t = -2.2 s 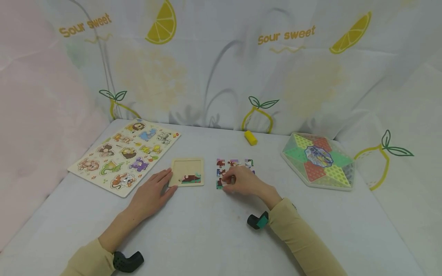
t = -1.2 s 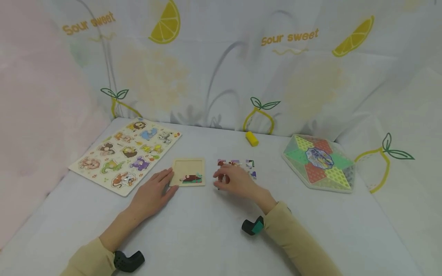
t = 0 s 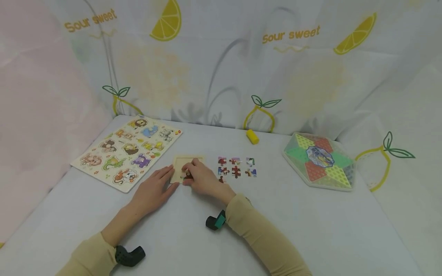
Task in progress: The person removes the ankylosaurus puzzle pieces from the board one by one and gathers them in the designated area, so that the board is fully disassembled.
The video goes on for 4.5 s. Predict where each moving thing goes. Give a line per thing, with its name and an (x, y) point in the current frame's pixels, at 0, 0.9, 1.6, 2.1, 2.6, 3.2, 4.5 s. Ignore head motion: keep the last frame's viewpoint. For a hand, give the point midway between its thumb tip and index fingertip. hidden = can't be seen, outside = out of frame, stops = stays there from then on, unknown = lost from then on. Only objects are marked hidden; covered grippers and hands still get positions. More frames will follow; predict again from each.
brown edge puzzle piece with green strip: (189, 176) (188, 176) (188, 176) (189, 176) (189, 175) (191, 173) (237, 183)
right hand: (178, 177) (179, 178) (178, 178) (178, 177) (178, 177) (186, 172) (236, 181)

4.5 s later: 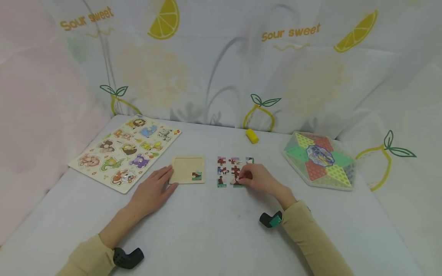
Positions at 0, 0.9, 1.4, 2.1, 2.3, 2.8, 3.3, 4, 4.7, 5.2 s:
right hand: (235, 181) (235, 181) (236, 184) (236, 184) (236, 185) (233, 180) (192, 173) (188, 179) stops

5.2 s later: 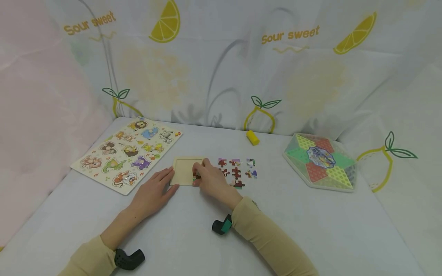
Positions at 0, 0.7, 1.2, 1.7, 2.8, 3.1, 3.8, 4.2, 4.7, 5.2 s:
green and brown corner puzzle piece: (197, 177) (196, 177) (195, 175) hidden (254, 185) stops
right hand: (189, 180) (188, 180) (190, 179) (232, 171) (253, 183) stops

